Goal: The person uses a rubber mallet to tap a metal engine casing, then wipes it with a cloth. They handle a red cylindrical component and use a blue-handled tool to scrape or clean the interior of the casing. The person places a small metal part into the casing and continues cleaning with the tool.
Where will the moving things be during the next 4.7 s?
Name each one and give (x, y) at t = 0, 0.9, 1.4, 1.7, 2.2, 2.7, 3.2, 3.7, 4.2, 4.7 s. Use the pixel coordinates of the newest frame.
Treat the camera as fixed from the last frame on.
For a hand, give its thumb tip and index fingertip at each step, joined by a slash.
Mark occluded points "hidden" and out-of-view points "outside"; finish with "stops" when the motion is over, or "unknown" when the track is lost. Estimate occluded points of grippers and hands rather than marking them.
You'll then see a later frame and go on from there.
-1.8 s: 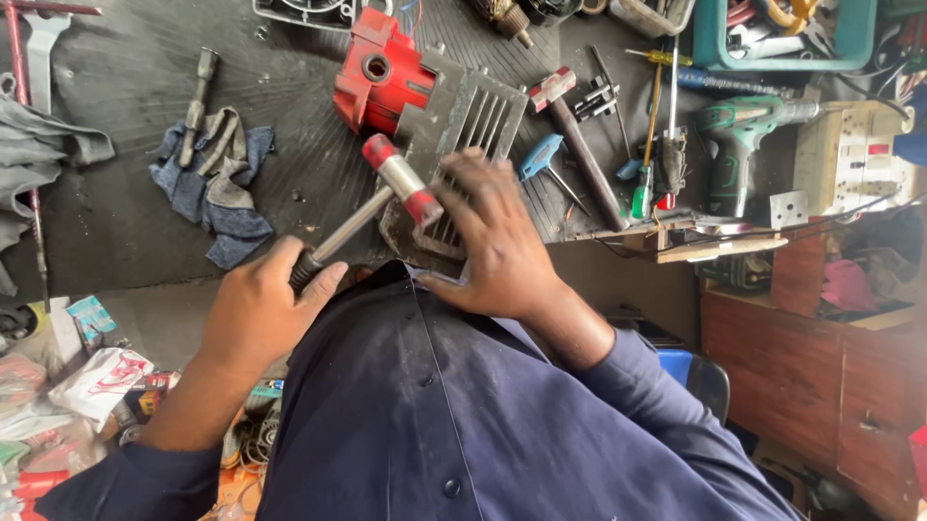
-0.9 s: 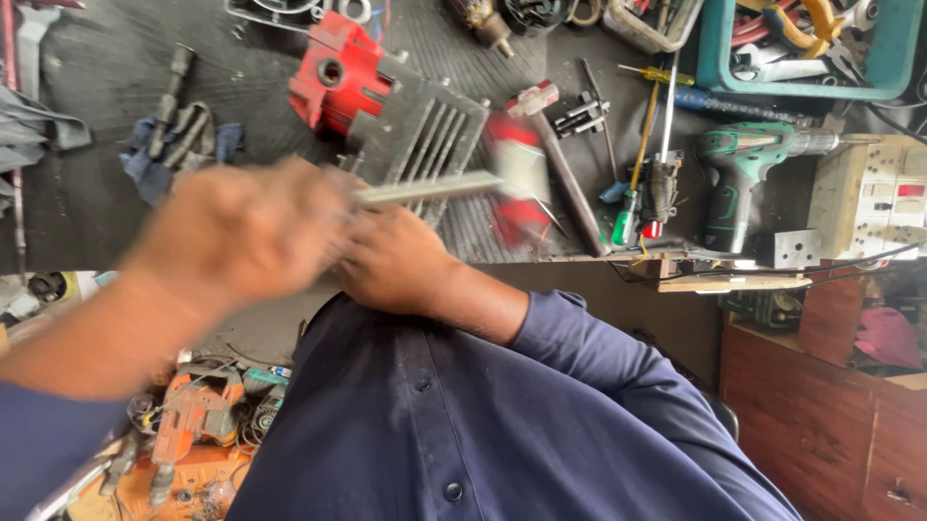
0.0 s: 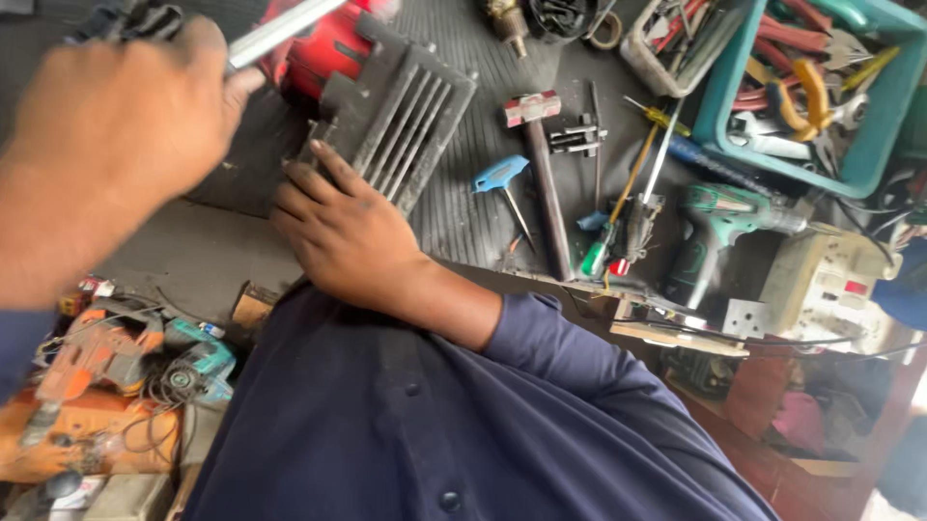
red and silver headed mallet: (297, 19) (427, 269) (269, 102) (560, 210) (437, 6) (380, 62) (343, 112) (336, 165) (515, 166) outside
gray ribbed metal casing: (388, 123) (377, 135) (375, 124) (382, 109) (383, 111) (380, 119) (394, 114) (390, 104) (387, 105) (372, 116)
red cylindrical motor housing: (319, 51) (300, 42) (291, 37) (288, 37) (291, 13) (282, 28) (282, 36) (280, 29) (285, 30) (259, 48)
left hand: (244, 61)/(178, 39) (281, 266)/(240, 247) (185, 190)/(129, 199) (362, 262)/(335, 218) (264, 118)/(214, 100) (261, 140)/(214, 121) (251, 225)/(216, 209) (242, 226)/(209, 221) (314, 193)/(252, 171) (180, 17)/(145, 24)
right hand: (291, 242)/(278, 212) (313, 305)/(295, 277) (318, 300)/(307, 281) (300, 282)/(274, 218) (291, 249)/(270, 222) (291, 256)/(271, 229) (321, 264)/(278, 224) (308, 245)/(296, 232) (322, 298)/(299, 260) (320, 294)/(312, 265)

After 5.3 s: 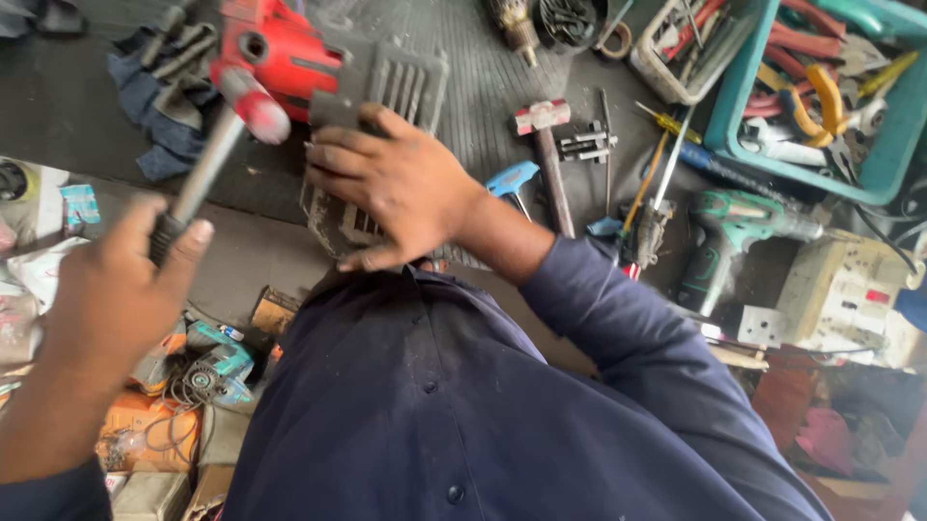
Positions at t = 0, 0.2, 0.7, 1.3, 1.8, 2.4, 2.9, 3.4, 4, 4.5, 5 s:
red and silver headed mallet: (246, 104) (283, 142) (291, 154) (414, 244) (332, 194) (167, 31) outside stops
gray ribbed metal casing: (380, 123) (392, 140) (386, 166) (382, 168) (389, 172) (388, 177) (372, 169) (435, 150) (443, 147) stops
red cylindrical motor housing: (278, 55) (303, 65) (310, 60) (307, 69) (299, 72) (298, 62) (330, 78) (181, 21) (285, 132) (289, 134) (302, 152)
blue T-handle hex key: (511, 179) (511, 179) (511, 179) (511, 179) (511, 179) (511, 179) (511, 179) (511, 179) (511, 179) (511, 179) (523, 205)
left hand: (207, 226)/(173, 210) (220, 244)/(187, 220) (238, 242)/(203, 242) (300, 310)/(274, 285) (231, 231)/(195, 228) (138, 123)/(93, 120) (270, 115)/(302, 12) (163, 68)/outside (274, 182)/(269, 93) (284, 187)/(295, 130) (310, 201)/(289, 139)
right hand: (351, 268)/(314, 168) (331, 278)/(315, 189) (436, 236)/(487, 176) (390, 234)/(383, 244) (392, 226)/(385, 252) (402, 235)/(391, 253) (398, 230)/(399, 249) (485, 198)/(484, 206) (486, 280)/(511, 281) (510, 261)/(548, 246) (523, 224)/(542, 199)

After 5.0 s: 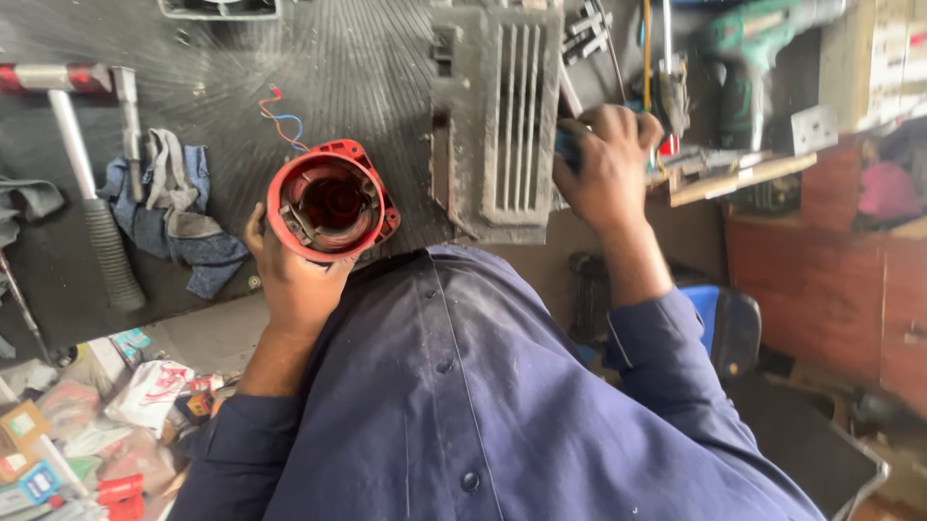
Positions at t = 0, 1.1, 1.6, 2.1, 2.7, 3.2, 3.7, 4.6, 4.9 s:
gray ribbed metal casing: (495, 123) (495, 123) (495, 123) (495, 123) (495, 123) (495, 123) (495, 123) (495, 123) (406, 135)
red cylindrical motor housing: (330, 204) (388, 234) (357, 279) (337, 301) (346, 294) (335, 266) (306, 214) (286, 214) (286, 214)
left hand: (360, 244)/(315, 200) (381, 259)/(350, 216) (375, 306)/(314, 216) (353, 315)/(298, 240) (366, 308)/(319, 235) (333, 282)/(306, 222) (322, 260)/(266, 173) (443, 292)/(389, 213) (451, 283)/(383, 222)
right hand: (558, 158)/(567, 126) (443, 294)/(433, 196) (377, 314)/(400, 227) (365, 341)/(377, 251) (368, 329)/(388, 242) (356, 291)/(383, 228) (431, 224)/(457, 190) (479, 237)/(509, 158) (473, 197)/(487, 130)

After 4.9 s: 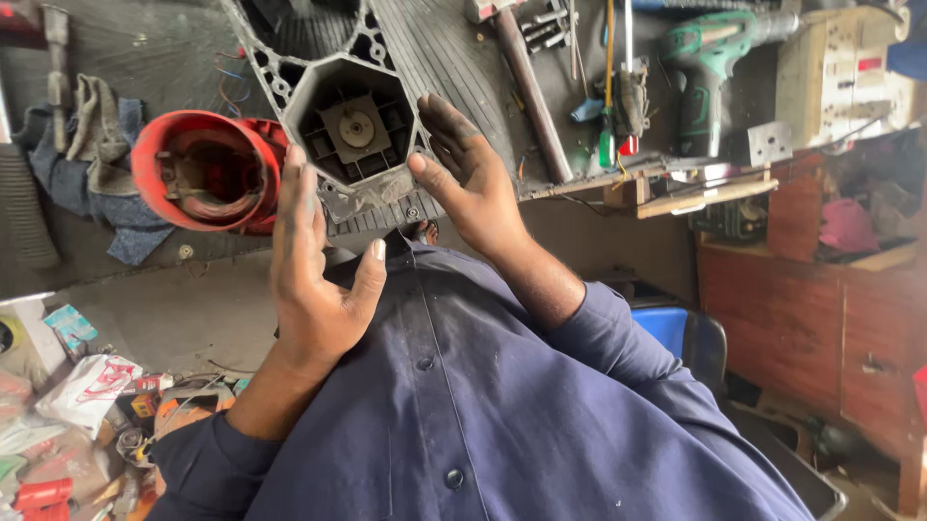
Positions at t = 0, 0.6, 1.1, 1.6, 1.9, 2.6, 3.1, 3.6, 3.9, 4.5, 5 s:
gray ribbed metal casing: (333, 80) (353, 115) (394, 134) (408, 114) (426, 108) (426, 95) (433, 115) (439, 145) (432, 148) (413, 176) (412, 169)
left hand: (377, 246)/(300, 168) (346, 253)/(317, 213) (364, 261)/(344, 216) (383, 252)/(353, 198) (397, 251)/(369, 194) (447, 264)/(436, 194) (417, 229)/(402, 174) (427, 230)/(353, 164) (409, 244)/(360, 182) (179, 223)/(125, 167) (76, 159)/(46, 144)
right hand: (412, 163)/(434, 99) (432, 228)/(433, 169) (452, 240)/(450, 187) (457, 229)/(453, 177) (465, 230)/(463, 177) (445, 192)/(507, 102) (493, 200)/(498, 115) (493, 230)/(570, 178) (464, 212)/(519, 138) (451, 169)/(389, 90) (409, 223)/(383, 90)

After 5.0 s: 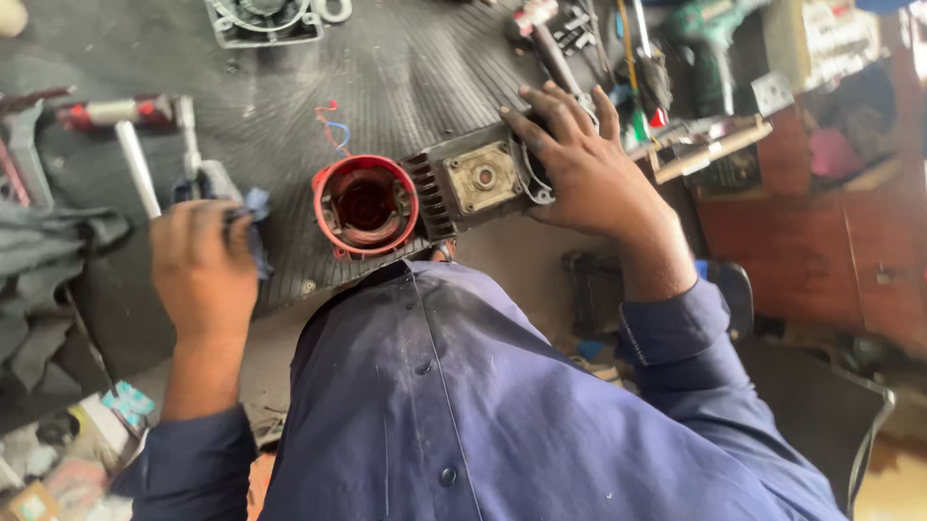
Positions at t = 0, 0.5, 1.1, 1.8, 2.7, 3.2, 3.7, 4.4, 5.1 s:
gray ribbed metal casing: (492, 174) (517, 152) (517, 152) (517, 152) (517, 152) (517, 152) (517, 152) (528, 174) (556, 191)
blue and gray cloth: (229, 210) (450, 240) (593, 250) (757, 299) (855, 232) (827, 269) (528, 176) (523, 138) (484, 303)
left hand: (245, 218)/(227, 209) (403, 306)/(421, 186) (564, 258)/(536, 223) (757, 242)/(759, 233) (841, 302)/(867, 272) outside/(895, 240) (569, 195)/(533, 168) (551, 150)/(523, 152) (489, 379)/(463, 317)
right hand: (530, 213)/(508, 108) (545, 272)/(527, 210) (646, 236)/(656, 236) (838, 268)/(858, 232) outside/(865, 189) (813, 393)/(730, 306) (702, 249)/(695, 206) (572, 209)/(587, 111) (596, 241)/(619, 136)

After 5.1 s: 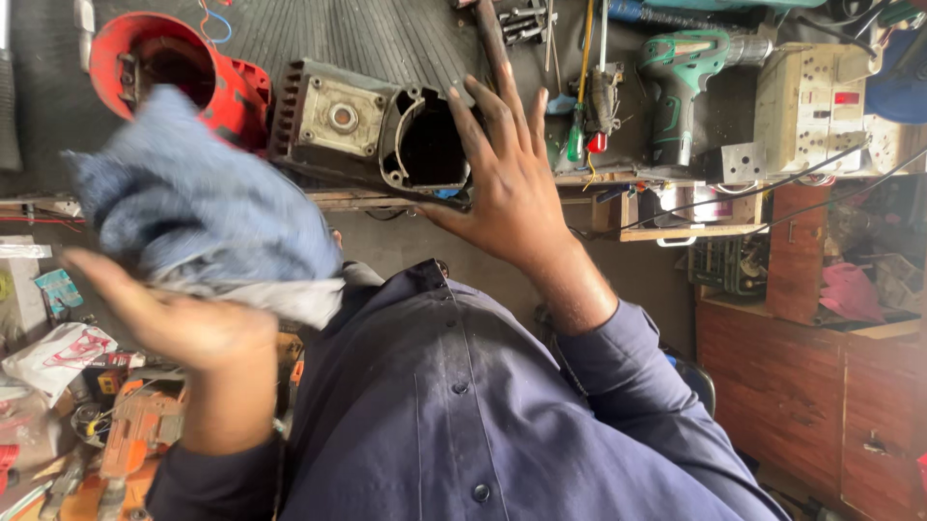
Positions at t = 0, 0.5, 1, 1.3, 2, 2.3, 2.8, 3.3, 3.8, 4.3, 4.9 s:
gray ribbed metal casing: (369, 127) (392, 135) (394, 146) (389, 141) (330, 97) (339, 88) stops
red cylindrical motor housing: (174, 75) (174, 75) (174, 75) (174, 75) (174, 75) (174, 75) (148, 37) outside stops
blue and gray cloth: (210, 210) (337, 99) (335, 106) (325, 140) outside outside outside outside outside outside outside
left hand: (103, 268)/(137, 196) (398, 176)/(362, 103) (399, 177)/(367, 92) (296, 181)/(314, 161) outside (109, 143)/(5, 4) (177, 89)/outside (114, 60)/outside (125, 131)/(124, 101) (103, 119)/(75, 70) outside
right hand: (423, 215)/(457, 87) (392, 190)/(432, 69) (408, 191)/(428, 72) (404, 205)/(422, 80) (364, 162)/(361, 24) (364, 163)/(354, 24) (355, 177)/(383, 101) (333, 188)/(358, 124) (287, 179)/(315, 100) (297, 181)/(319, 105) (290, 181)/(308, 105)

